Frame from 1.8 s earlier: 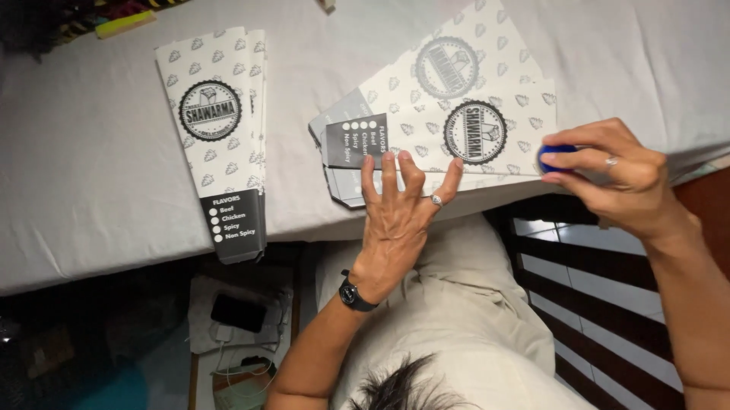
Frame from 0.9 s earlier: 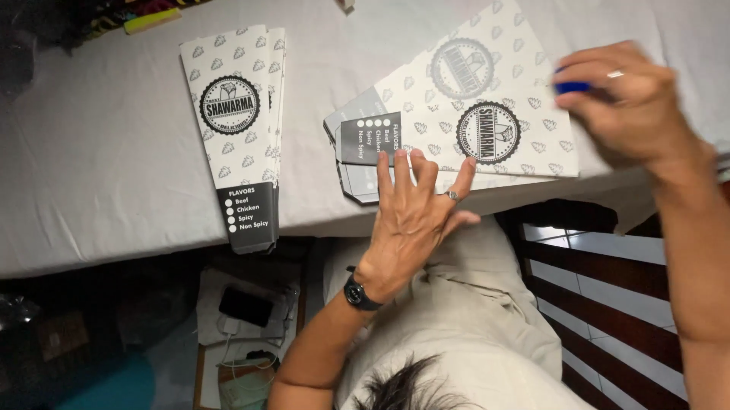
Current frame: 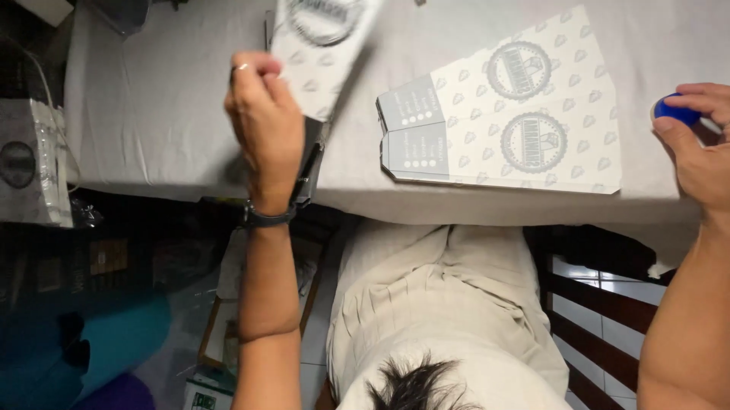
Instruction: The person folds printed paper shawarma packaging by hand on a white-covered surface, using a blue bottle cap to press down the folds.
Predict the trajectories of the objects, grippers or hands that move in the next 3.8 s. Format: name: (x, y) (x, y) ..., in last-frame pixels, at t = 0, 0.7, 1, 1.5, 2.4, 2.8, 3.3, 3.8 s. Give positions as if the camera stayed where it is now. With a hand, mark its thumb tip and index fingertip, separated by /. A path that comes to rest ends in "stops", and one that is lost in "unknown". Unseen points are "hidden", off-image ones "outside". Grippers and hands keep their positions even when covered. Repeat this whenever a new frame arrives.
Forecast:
printed shawarma paper wrapper: (318, 51) (298, 92) stops
left hand: (269, 82)/(279, 71) (322, 132)/(282, 109) (392, 171)/(354, 111) (406, 182)/(386, 125) (412, 184)/(391, 153) stops
right hand: (659, 117)/(670, 102) (629, 135)/(655, 110) (577, 212)/(607, 142) (582, 197)/(609, 161) (552, 200)/(580, 150) (486, 177)/(493, 168) (488, 179)/(489, 170) (489, 172)/(497, 171)

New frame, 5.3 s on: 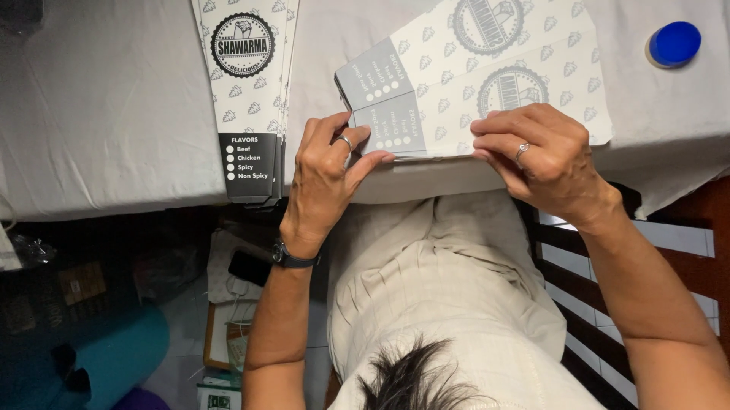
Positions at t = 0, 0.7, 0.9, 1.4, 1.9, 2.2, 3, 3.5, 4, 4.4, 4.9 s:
left hand: (390, 156)/(364, 133) (394, 164)/(364, 132) (394, 164)/(364, 134) (393, 158)/(364, 134) (395, 163)/(363, 134) (393, 158)/(365, 135) (391, 154)/(363, 134) (392, 156)/(364, 133) (394, 160)/(364, 133) (387, 147)/(366, 131) (390, 154)/(381, 143)

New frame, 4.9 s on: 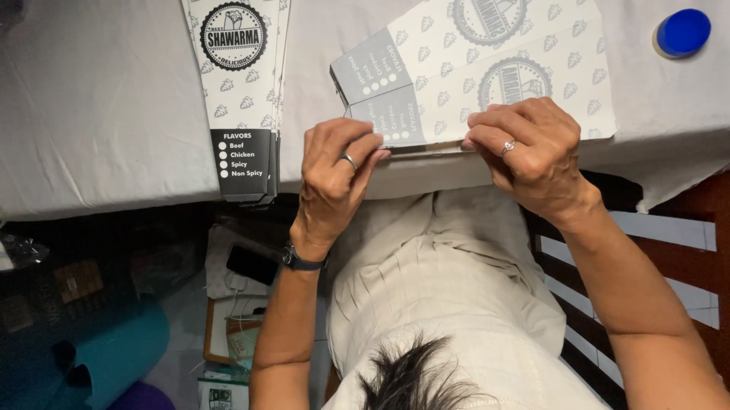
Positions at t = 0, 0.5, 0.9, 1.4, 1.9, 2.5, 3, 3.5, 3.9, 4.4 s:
left hand: (388, 150)/(378, 139) (388, 148)/(380, 146) (381, 148)/(373, 147) (378, 135)/(365, 142) (381, 130)/(362, 141) (380, 139)/(393, 131) (387, 162)/(416, 137) (382, 165)/(439, 136) (390, 173)/(443, 132) (390, 155)/(471, 133)
right hand: (467, 127)/(471, 137) (435, 136)/(436, 147) (430, 136)/(434, 145) (433, 131)/(439, 134) (433, 133)/(436, 131) (430, 135)/(437, 131) (456, 130)/(473, 125) (462, 132)/(480, 128) (489, 133)/(505, 124) (498, 132)/(504, 127)

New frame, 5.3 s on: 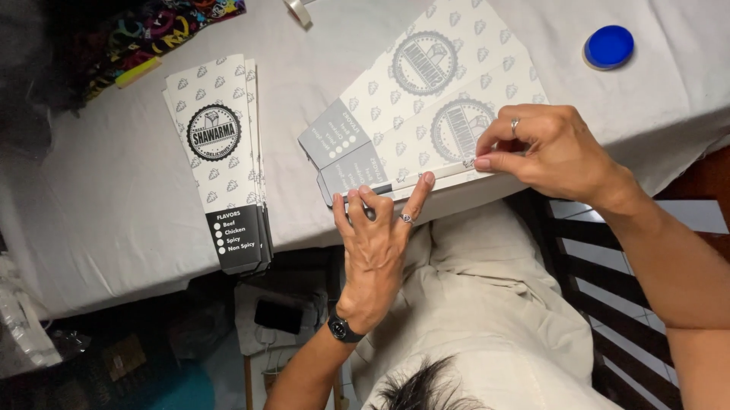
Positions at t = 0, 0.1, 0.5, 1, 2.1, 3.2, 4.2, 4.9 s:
blue bottle cap: (609, 47) (609, 47) (609, 47) (609, 47) (487, 153) (445, 173) (401, 186) (375, 192)
printed shawarma paper wrapper: (428, 112) (427, 110) (424, 111) (424, 110) (420, 111) (420, 109) (418, 113) (412, 115)
left hand: (357, 216)/(428, 179) (356, 219)/(427, 176) (363, 225)/(425, 174) (354, 227)/(420, 175) (363, 225)/(422, 175) (369, 214)/(423, 172) (370, 201)/(379, 184) (400, 211)/(378, 180)
right hand: (474, 162)/(481, 157) (474, 160)/(481, 156) (485, 157)/(502, 152) (504, 140)/(517, 139) (482, 165)/(489, 142) (450, 187)/(445, 168) (403, 203)/(399, 181) (408, 201)/(412, 174)

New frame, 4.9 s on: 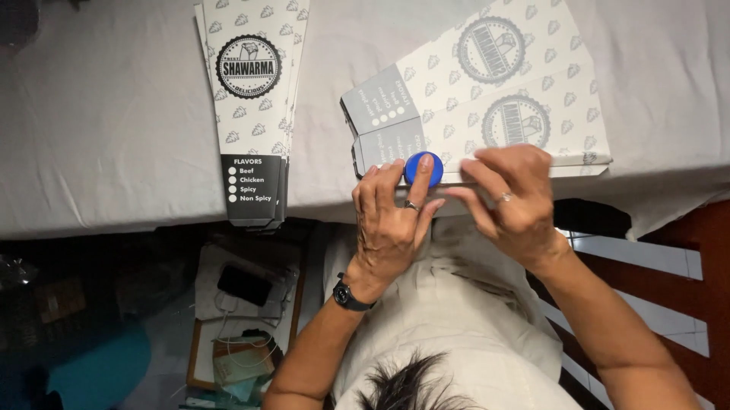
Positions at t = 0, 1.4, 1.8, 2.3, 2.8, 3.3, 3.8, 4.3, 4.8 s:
blue bottle cap: (423, 170) (432, 168) (330, 144) (321, 149) stops
printed shawarma paper wrapper: (479, 99) (473, 99) (474, 96) (474, 100) (474, 104) (472, 102) (473, 89) stops
left hand: (440, 195)/(429, 158) (435, 181)/(427, 162) (340, 150)/(323, 134) (362, 160)/(369, 184) (385, 148)/(380, 168) (442, 191)/(436, 178) (443, 197)/(436, 176) (466, 185)/(439, 149) (465, 184)/(438, 148)
right hand: (447, 187)/(459, 160) (474, 175)/(470, 166) (466, 179)/(470, 165) (475, 168)/(467, 164) (461, 166)/(474, 162) (471, 157)/(478, 158) (484, 122)/(487, 142) (461, 117)/(469, 115) (444, 23)/(449, 25)

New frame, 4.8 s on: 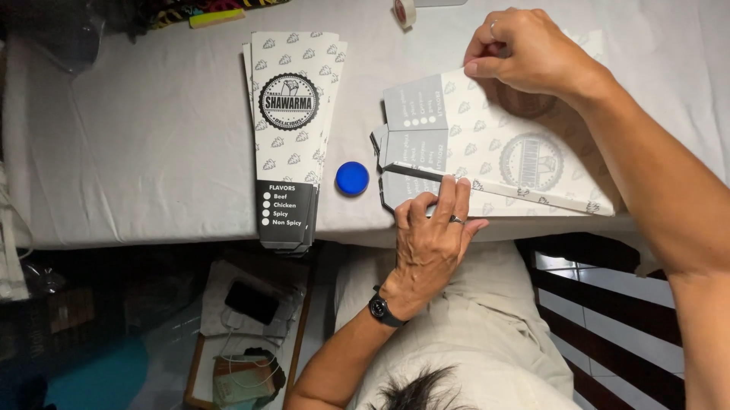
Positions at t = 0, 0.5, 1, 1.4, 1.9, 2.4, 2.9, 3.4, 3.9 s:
printed shawarma paper wrapper: (494, 132) (510, 154) (513, 158) stops
left hand: (487, 217)/(464, 183) (478, 215)/(463, 184) (444, 170)/(444, 170) (438, 165)/(435, 177) (434, 164)/(438, 173) (435, 162)/(444, 172) (445, 173)/(450, 182) (444, 177)/(450, 195) (450, 200)/(464, 204)
right hand: (472, 70)/(475, 72) (462, 200)/(471, 179) (474, 187)/(471, 183) (529, 195)/(532, 194) (572, 202)/(569, 200) (574, 202)/(578, 202) (574, 199)/(580, 198) (583, 194)/(584, 200) (605, 210)/(568, 202)

